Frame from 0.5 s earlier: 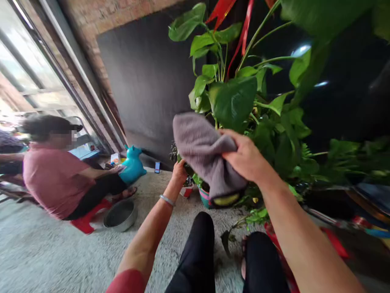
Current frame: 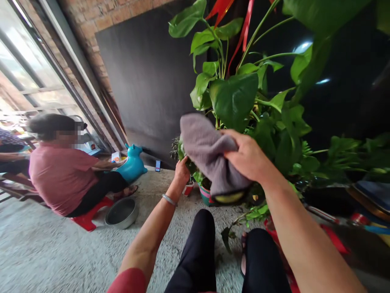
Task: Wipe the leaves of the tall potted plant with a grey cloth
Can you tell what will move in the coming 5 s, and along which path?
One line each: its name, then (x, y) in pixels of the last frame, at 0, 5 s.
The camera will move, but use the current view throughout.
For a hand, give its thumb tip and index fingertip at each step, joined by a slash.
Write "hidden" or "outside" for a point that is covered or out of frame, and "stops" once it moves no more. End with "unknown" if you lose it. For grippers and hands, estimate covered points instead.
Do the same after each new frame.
grey cloth with yellow lining: (211, 158) (232, 188)
left hand: (188, 155)/(186, 155) (217, 173)/(218, 175)
right hand: (223, 152)/(210, 135) (242, 193)/(234, 178)

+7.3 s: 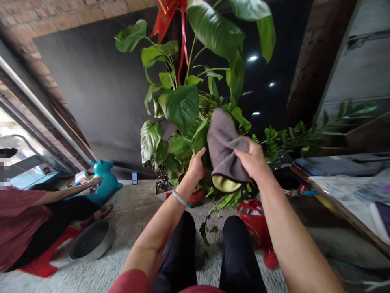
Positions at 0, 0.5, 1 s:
grey cloth with yellow lining: (227, 150) (273, 186) (254, 188)
left hand: (205, 146)/(203, 145) (235, 160)/(231, 158) (223, 154)/(219, 152)
right hand: (238, 151)/(236, 139) (286, 175)/(283, 172) (256, 170)/(262, 166)

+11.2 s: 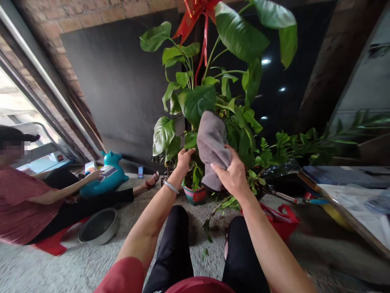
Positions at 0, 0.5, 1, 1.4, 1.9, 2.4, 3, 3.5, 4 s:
grey cloth with yellow lining: (213, 150) (209, 157) (220, 89) (218, 140) (220, 185) (223, 106) (185, 158) (207, 182) (202, 186)
left hand: (194, 149)/(190, 146) (195, 157)/(192, 158) (197, 122)/(199, 117) (193, 139)/(195, 131) (161, 151)/(159, 148) (168, 152)/(165, 149) (174, 158)/(171, 156) (168, 155)/(167, 156) (178, 167)/(174, 166)
right hand: (215, 167)/(219, 150) (212, 171)/(213, 156) (218, 116)/(230, 86) (219, 140)/(222, 117) (222, 182)/(221, 169) (214, 139)/(230, 113) (190, 164)/(188, 148) (208, 182)/(211, 164) (204, 183)/(201, 167)

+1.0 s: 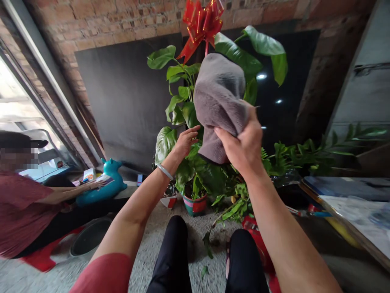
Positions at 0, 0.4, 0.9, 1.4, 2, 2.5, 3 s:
grey cloth with yellow lining: (219, 104) (217, 150) (220, 194) (222, 120) (186, 166) (207, 190) (202, 194)
left hand: (198, 132)/(199, 127) (194, 148)/(195, 140) (162, 159)/(161, 156) (169, 160)/(166, 157) (175, 166)/(172, 164) (169, 163)/(167, 164) (178, 175)/(174, 174)
right hand: (218, 128)/(228, 102) (218, 150)/(221, 128) (222, 191)/(221, 178) (213, 149)/(228, 126) (191, 172)/(189, 156) (209, 191)/(211, 173) (204, 191)/(202, 176)

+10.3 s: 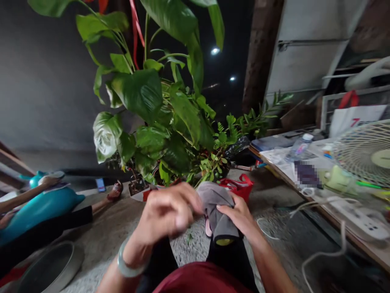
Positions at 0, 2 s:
grey cloth with yellow lining: (218, 210) (200, 197)
left hand: (183, 189)/(182, 195) (185, 146)/(185, 147)
right hand: (220, 202)/(217, 191) (205, 188)/(203, 178)

